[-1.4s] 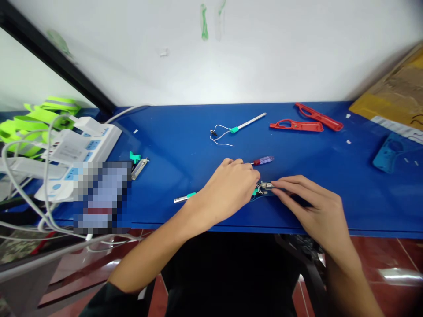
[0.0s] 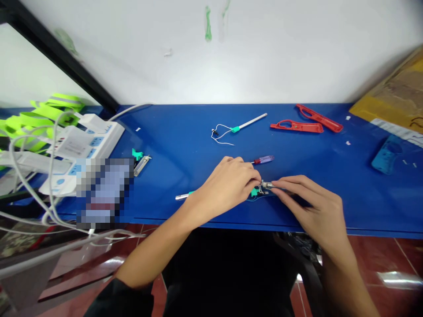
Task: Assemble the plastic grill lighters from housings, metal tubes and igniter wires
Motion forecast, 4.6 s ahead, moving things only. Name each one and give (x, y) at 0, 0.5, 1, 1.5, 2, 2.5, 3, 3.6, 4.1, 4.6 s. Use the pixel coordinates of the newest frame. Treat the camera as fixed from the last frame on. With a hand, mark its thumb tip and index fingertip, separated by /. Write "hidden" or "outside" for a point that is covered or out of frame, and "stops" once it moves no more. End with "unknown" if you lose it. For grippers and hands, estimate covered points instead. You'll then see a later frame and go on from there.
blue lighter assembly with metal tube and green trigger: (257, 190) (258, 190) (258, 191) (258, 190) (258, 192) (257, 194) (256, 192) (255, 191) (250, 191) (247, 195)
left hand: (257, 179)/(257, 187) (260, 181)/(255, 186) (260, 181)/(256, 186) (259, 181)/(254, 186) (260, 183)/(255, 188) (260, 182)/(255, 189) (259, 182)/(253, 192) (260, 181)/(255, 185) (240, 202)/(240, 186) (230, 198)/(237, 188)

